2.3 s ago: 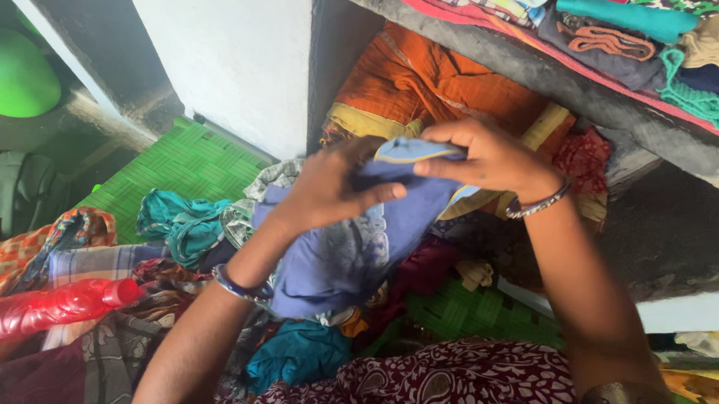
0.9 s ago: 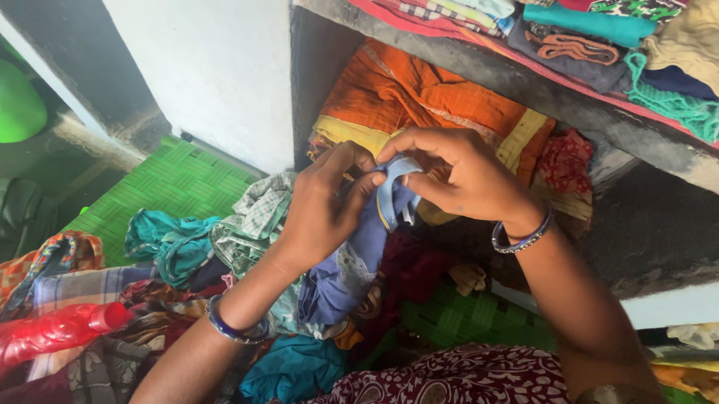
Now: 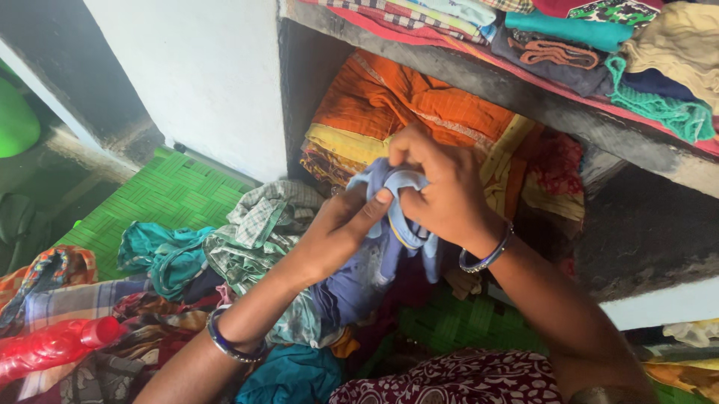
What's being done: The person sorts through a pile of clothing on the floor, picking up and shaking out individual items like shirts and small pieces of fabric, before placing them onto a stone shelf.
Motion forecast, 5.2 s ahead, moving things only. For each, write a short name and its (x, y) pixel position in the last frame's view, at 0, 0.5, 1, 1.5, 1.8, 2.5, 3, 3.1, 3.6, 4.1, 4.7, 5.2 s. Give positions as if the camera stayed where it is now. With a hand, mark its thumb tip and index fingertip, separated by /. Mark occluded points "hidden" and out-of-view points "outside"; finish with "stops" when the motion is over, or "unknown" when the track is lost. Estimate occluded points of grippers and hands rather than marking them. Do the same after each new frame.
blue sleeveless shirt: (371, 245) (343, 231) (318, 200) (327, 185) (340, 165) (342, 181) (390, 206) (386, 223) (383, 206) (427, 167) (454, 148) (422, 181)
left hand: (385, 192)/(382, 210) (340, 158)/(343, 157) (233, 113)/(237, 130) (223, 113)/(217, 107) (248, 142)/(211, 87) (252, 126)/(239, 92) (375, 246)/(376, 141) (384, 229)/(377, 133) (377, 200)/(346, 123) (363, 209)/(366, 195) (343, 212)/(340, 189) (310, 199)/(309, 185)
right hand: (405, 178)/(397, 156) (389, 178)/(374, 150) (399, 150)/(397, 153) (447, 165)/(442, 134) (498, 116)/(511, 108) (506, 104)/(516, 87) (488, 118)/(469, 137) (457, 136)/(439, 161) (419, 159)/(431, 147) (512, 81)/(503, 65) (579, 46)/(566, 29) (514, 148)/(497, 133)

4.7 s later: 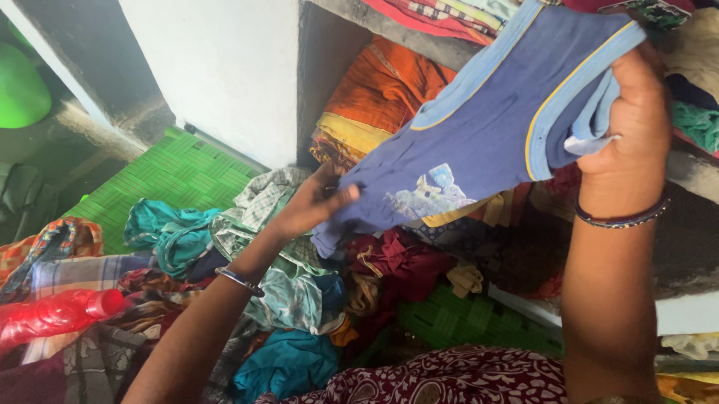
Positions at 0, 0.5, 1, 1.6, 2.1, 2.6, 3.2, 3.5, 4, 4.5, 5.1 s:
blue sleeveless shirt: (472, 140) (435, 173) (308, 237) (319, 214) (316, 220) (311, 208) (313, 211) (316, 211) (347, 158) (428, 143) outside
left hand: (353, 199)/(351, 177) (319, 186)/(319, 172) (274, 220)/(284, 201) (285, 212)/(303, 229) (302, 239)/(299, 227) (292, 211)/(288, 197) (294, 226)/(280, 214) (299, 208)/(298, 210) (323, 155)/(311, 120) (365, 132)/(353, 102) outside
right hand: (612, 41)/(599, 23) (542, 137)/(525, 122) (331, 304)/(315, 304) (331, 173)/(319, 169) (348, 223)/(349, 205) (345, 208)/(337, 182) (333, 225)/(344, 201) (334, 199)/(328, 167) (371, 153)/(369, 122) (458, 139)/(440, 76) outside

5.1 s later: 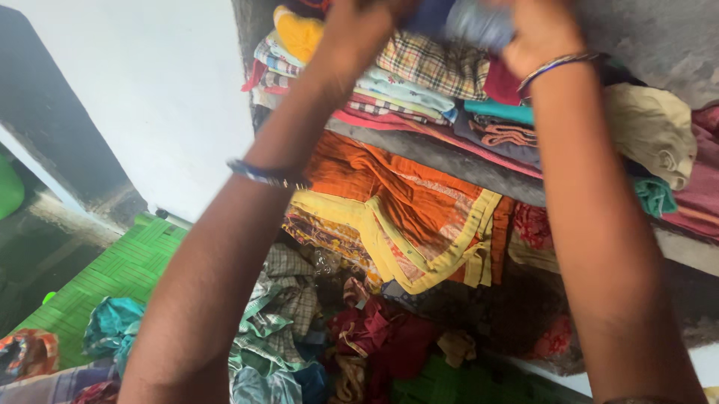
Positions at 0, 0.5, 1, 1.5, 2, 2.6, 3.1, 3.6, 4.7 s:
blue sleeveless shirt: (455, 22) (438, 54) (419, 92) stops
red shirt with yellow sleeves: (382, 334) (382, 334) (382, 334) (382, 334) (382, 316) (385, 303) (345, 309) (297, 290) (329, 315)
left hand: (419, 22)/outside (412, 91)/(429, 47) (375, 178)/(367, 124) (318, 272)/(310, 242) (304, 322)/(305, 307) (311, 331)/(314, 318) (344, 296)/(335, 262) (305, 241)/(289, 216) (263, 255)/(254, 233)

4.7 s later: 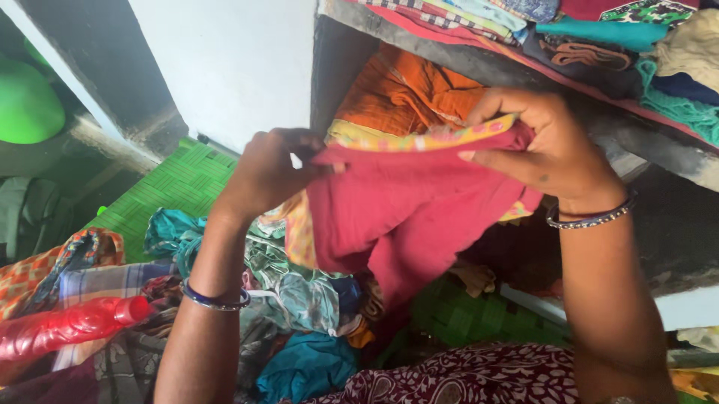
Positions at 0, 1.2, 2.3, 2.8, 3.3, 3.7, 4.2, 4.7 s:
red shirt with yellow sleeves: (410, 208) (385, 242) (429, 205) (418, 177) (426, 151) (442, 173) (420, 158) (424, 238)
left hand: (332, 166)/(322, 145) (401, 168)/(384, 156) (400, 192)/(401, 188) (326, 117)/(336, 100) (300, 85)/(302, 84) (289, 77)/(288, 81) (248, 62)/(254, 74) (397, 214)/(397, 209)
right hand: (463, 164)/(472, 140) (407, 151)/(392, 119) (447, 129)/(455, 134) (465, 118)/(473, 107) (480, 108)/(481, 81) (457, 128)/(504, 133) (460, 168)/(477, 153) (492, 168)/(485, 157)

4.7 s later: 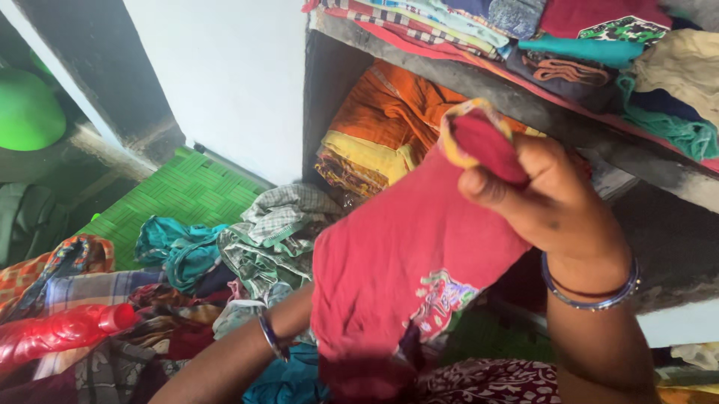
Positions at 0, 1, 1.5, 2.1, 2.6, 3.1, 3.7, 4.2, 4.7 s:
red shirt with yellow sleeves: (404, 252) (336, 250) (373, 247) (379, 238) (356, 188) (367, 195) (384, 199) (468, 243) (715, 250)
left hand: (388, 227)/(389, 222) (386, 235)/(395, 225) (335, 188)/(362, 192) (374, 184)/(364, 150) (328, 142)/(343, 129) (299, 152)/(330, 138) (300, 132)/(354, 127) (359, 159)/(408, 167) (601, 238)/(588, 197)
right hand: (465, 185)/(461, 173) (367, 240)/(329, 200) (403, 192)/(385, 170) (422, 183)/(397, 164) (411, 169)/(404, 131) (421, 146)/(419, 104) (442, 165)/(417, 133) (508, 240)/(496, 222) outside

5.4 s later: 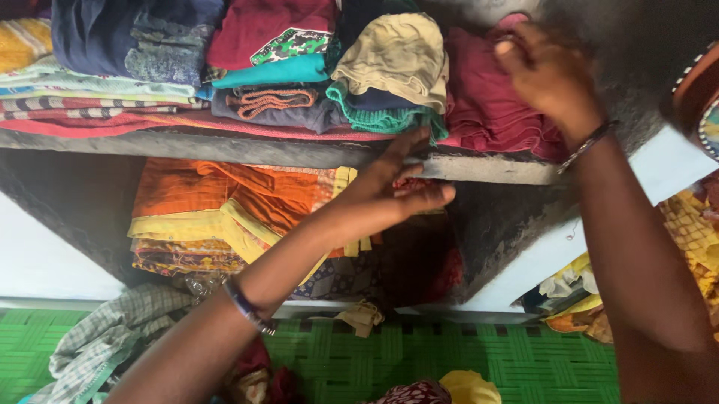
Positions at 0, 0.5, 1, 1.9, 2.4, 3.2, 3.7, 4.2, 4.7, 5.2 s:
red shirt with yellow sleeves: (500, 95) (511, 85) (505, 73) hidden hidden hidden hidden hidden hidden hidden
light teal palm-print garment: outside outside outside outside outside (164, 390) (80, 378) outside (158, 376) (186, 371)
pale green checked cloth: (112, 342) (112, 342) (112, 342) (112, 342) (160, 328) (134, 324) stops
left hand: (453, 193)/(426, 125) (332, 258)/(322, 201) (223, 318)/(233, 292) (226, 376)/(214, 348) (233, 372)/(221, 349) (159, 333)/(147, 315) (1, 355)/outside outside outside/(76, 398) (169, 346)/(164, 336)
right hand: (508, 54)/(524, 31) (455, 106)/(460, 97) (232, 295)/(246, 275) (241, 371)/(241, 344) (232, 268)/(236, 254) (198, 354)/(194, 326) (226, 283)/(229, 266) (201, 290)/(205, 284) (248, 302)/(241, 294) (247, 325)/(239, 316)

